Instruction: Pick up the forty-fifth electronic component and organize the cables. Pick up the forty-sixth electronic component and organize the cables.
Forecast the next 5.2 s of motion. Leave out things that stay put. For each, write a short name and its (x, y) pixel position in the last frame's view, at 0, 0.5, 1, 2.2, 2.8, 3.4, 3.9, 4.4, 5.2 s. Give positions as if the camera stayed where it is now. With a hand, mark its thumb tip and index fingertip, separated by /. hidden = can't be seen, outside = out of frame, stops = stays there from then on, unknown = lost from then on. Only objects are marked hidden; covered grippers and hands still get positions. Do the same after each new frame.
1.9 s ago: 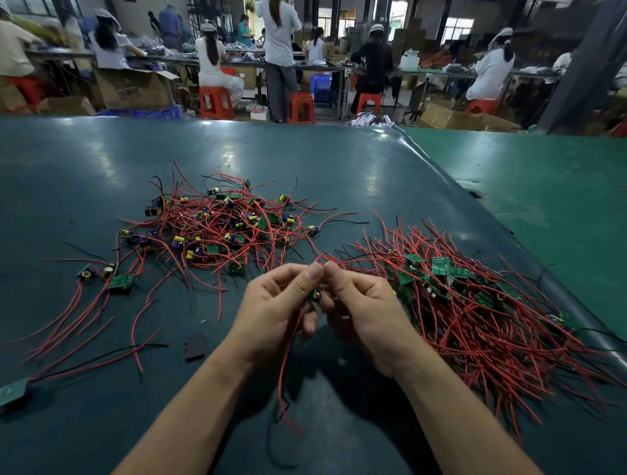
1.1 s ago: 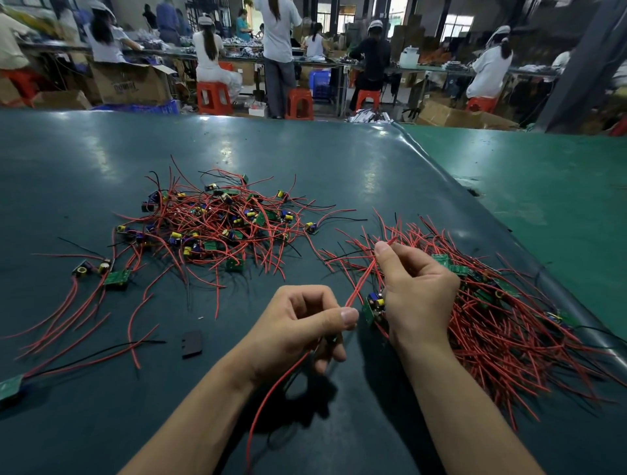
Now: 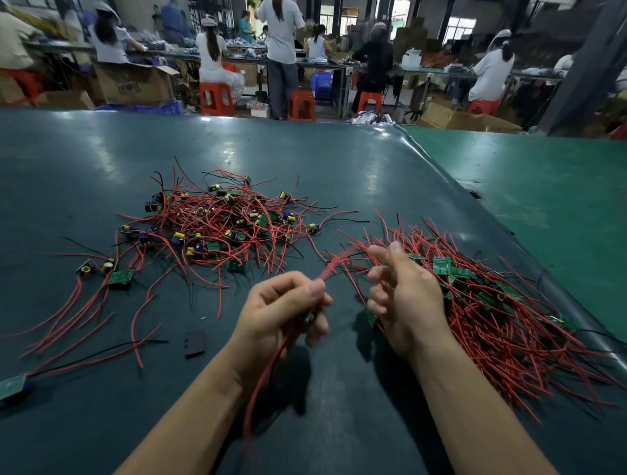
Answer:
small circuit board with red and black wires: (309, 314) (348, 257) hidden hidden hidden hidden hidden hidden hidden
small circuit board with red and black wires: hidden hidden hidden hidden (279, 260) (317, 263) (312, 263) (326, 284) (323, 282)
left hand: (330, 294)/(326, 308) (285, 250)/(309, 256) (265, 252)/(275, 258) (241, 272)/(236, 262) (313, 277)/(319, 272) (305, 283)/(307, 251) (300, 265)/(302, 262) (331, 283)/(330, 275) (320, 279)/(328, 271)
right hand: (386, 242)/(365, 251) (338, 255)/(330, 263) (410, 258)/(404, 254) (378, 251)/(362, 262) (314, 296)/(322, 256) (335, 267)/(339, 259) (332, 269)/(343, 253) (329, 270)/(333, 256) (328, 267)/(329, 270)

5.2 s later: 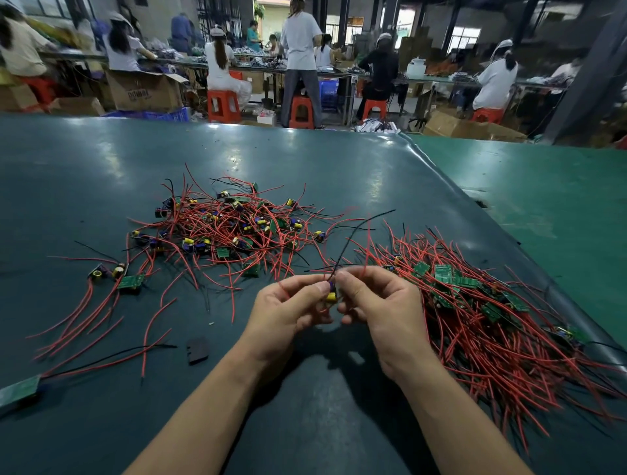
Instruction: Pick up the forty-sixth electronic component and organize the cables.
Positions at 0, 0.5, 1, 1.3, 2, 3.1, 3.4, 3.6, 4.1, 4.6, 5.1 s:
small circuit board with red and black wires: (331, 291) (325, 282) (354, 280) (335, 273) (326, 279) (328, 278) (315, 271) (312, 269) (322, 276) (291, 259) (316, 309)
left hand: (328, 288)/(336, 279) (318, 280)/(322, 279) (333, 317)/(351, 278) (305, 269)/(309, 270) (332, 282)/(334, 276) (323, 279)/(332, 275) (309, 273)/(318, 270) (308, 271)/(317, 269) (321, 277)/(326, 270) (283, 259)/(290, 261) (323, 275)/(312, 295)
right hand: (336, 276)/(337, 278) (337, 276)/(339, 272) (356, 262)/(356, 273) (347, 267)/(340, 267) (342, 271)/(330, 273) (414, 255)/(396, 262) (410, 252)/(397, 254) (410, 255)/(398, 256) (366, 258)/(353, 264) (397, 252)/(372, 270) (334, 274)/(315, 295)

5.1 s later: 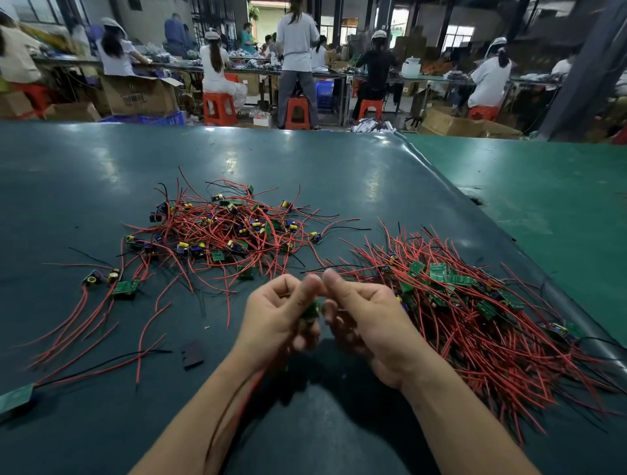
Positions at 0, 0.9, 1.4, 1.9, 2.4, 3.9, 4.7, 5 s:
small circuit board with red and black wires: (310, 310) (336, 325) (333, 336) (331, 336) (325, 334) (232, 249) (433, 272) (433, 272)
left hand: (315, 276)/(306, 296) (339, 315)/(341, 319) (338, 329)/(342, 334) (337, 327)/(340, 332) (332, 327)/(324, 330) (224, 251)/(217, 252) (343, 253)/(340, 261) (257, 272)/(239, 261)
right hand: (326, 275)/(309, 296) (364, 258)/(348, 265) (370, 257)/(356, 257) (376, 256)/(364, 252) (360, 262)/(348, 273) (302, 352)/(312, 385) (300, 340)/(302, 373) (300, 328)/(301, 360)

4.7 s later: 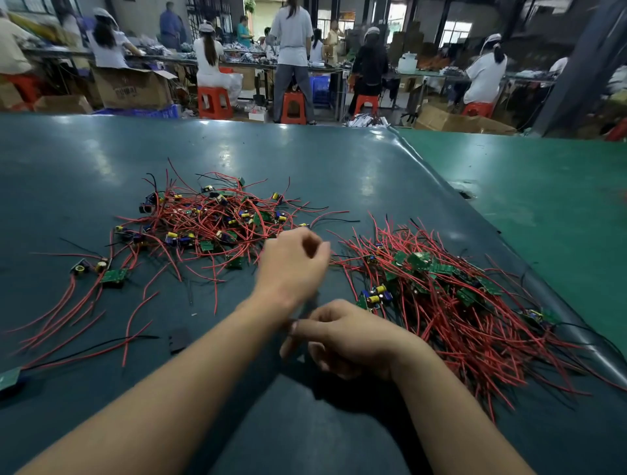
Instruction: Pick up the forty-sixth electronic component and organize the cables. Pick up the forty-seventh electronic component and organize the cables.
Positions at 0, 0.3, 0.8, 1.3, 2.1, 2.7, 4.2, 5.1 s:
small circuit board with red and black wires: (235, 262) (229, 262) (239, 234) (307, 281) (300, 277) (297, 280) (301, 291) (317, 312)
left hand: (327, 243)/(325, 250) (244, 262)/(227, 251) (248, 230)/(233, 238) (304, 292)/(313, 266) (317, 287)/(297, 276) (319, 295)/(310, 270) (309, 289)/(311, 282) (332, 292)/(321, 317)
right hand: (283, 326)/(284, 358) (283, 314)/(284, 346) (289, 303)/(287, 333) (313, 271)/(304, 274) (314, 267)/(317, 261) (310, 275)/(316, 265) (299, 272)/(296, 273) (326, 252)/(306, 272)

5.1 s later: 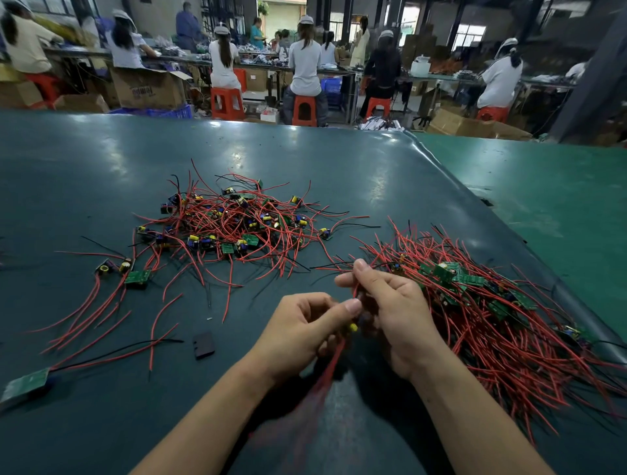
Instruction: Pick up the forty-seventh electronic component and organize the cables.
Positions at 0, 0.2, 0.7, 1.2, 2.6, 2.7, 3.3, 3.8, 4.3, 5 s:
small circuit board with red and black wires: (357, 324) (343, 324) (343, 333) (345, 324) (342, 344) (340, 342) (336, 324) (344, 354) (345, 341) (324, 268)
left hand: (365, 302)/(353, 328) (364, 304)/(341, 330) (352, 318)/(337, 339) (351, 308)/(339, 331) (351, 330)/(329, 346) (351, 327)/(335, 346) (350, 309)/(334, 324) (367, 337)/(352, 360) (359, 332)/(348, 352) (324, 281)/(330, 274)
right hand: (357, 260)/(336, 281) (362, 259)/(340, 278) (386, 250)/(365, 257) (336, 291)/(325, 306) (405, 244)/(403, 265) (406, 246)/(406, 270) (355, 273)/(341, 290) (387, 249)/(392, 273) (410, 248)/(395, 262) (333, 279)/(333, 265)

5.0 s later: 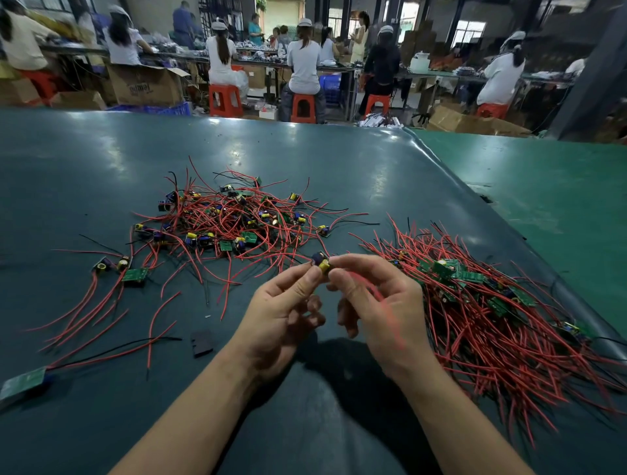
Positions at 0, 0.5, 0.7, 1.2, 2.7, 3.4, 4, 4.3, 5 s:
small circuit board with red and black wires: (322, 264) (326, 278) (342, 278) (336, 283) (338, 294) (315, 270) (309, 294) (404, 252) hidden
left hand: (322, 278)/(329, 270) (318, 266)/(328, 282) (336, 286)/(342, 270) (340, 298)/(335, 279) (339, 303)/(332, 289) (308, 268)/(319, 275) (308, 260)/(305, 306) (290, 253)/(310, 308) (303, 262)/(319, 313)
right hand: (331, 276)/(332, 262) (341, 275)/(330, 274) (344, 264)/(338, 273) (342, 269)/(340, 288) (381, 242)/(356, 268) (310, 288)/(310, 272) (301, 309)/(305, 302) (401, 242)/(379, 261) (370, 263)/(365, 266)

